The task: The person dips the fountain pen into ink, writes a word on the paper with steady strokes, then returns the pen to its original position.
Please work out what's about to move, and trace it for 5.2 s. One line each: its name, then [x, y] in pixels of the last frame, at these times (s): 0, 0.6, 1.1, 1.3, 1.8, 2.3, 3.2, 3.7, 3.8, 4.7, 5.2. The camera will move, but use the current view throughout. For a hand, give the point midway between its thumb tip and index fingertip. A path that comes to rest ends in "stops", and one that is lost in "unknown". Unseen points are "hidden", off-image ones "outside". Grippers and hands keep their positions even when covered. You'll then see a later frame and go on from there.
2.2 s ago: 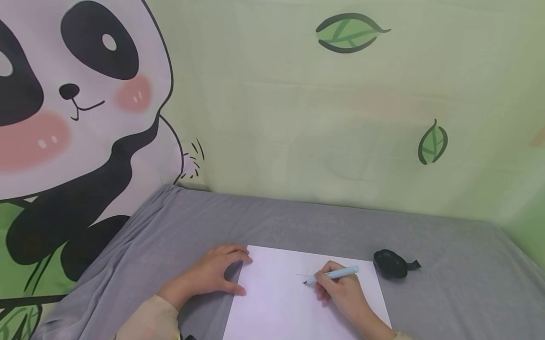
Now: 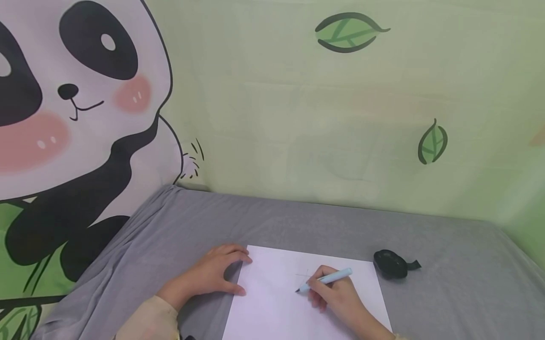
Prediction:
light blue fountain pen: [325, 280] [336, 272] [335, 271] [335, 272] [336, 272] [336, 272] [339, 275] [342, 277] [342, 278] [348, 283] [351, 285]
right hand: [302, 275] [313, 262] [313, 263] [313, 263] [315, 264] [315, 264] [318, 266] [320, 268] [320, 269] [325, 273] [328, 275]

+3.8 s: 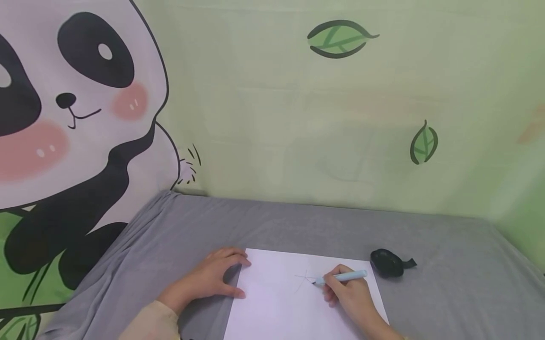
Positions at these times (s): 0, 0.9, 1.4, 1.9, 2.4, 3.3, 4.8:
light blue fountain pen: [340, 278] [346, 283] [349, 284] [353, 287] [355, 288] [357, 284] [373, 270]
right hand: [318, 270] [323, 273] [326, 276] [329, 278] [330, 279] [332, 273] [347, 254]

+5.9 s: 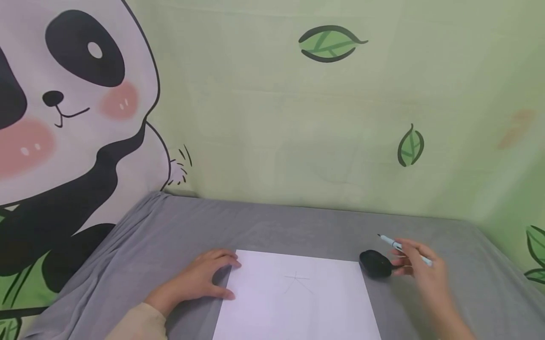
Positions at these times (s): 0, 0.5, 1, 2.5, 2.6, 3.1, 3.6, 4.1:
light blue fountain pen: [405, 250] [409, 250] [409, 253] [406, 278] [406, 279] [404, 283] [405, 283] hidden
right hand: [384, 237] [393, 237] [396, 246] [394, 271] [394, 271] [391, 276] [391, 275] unknown

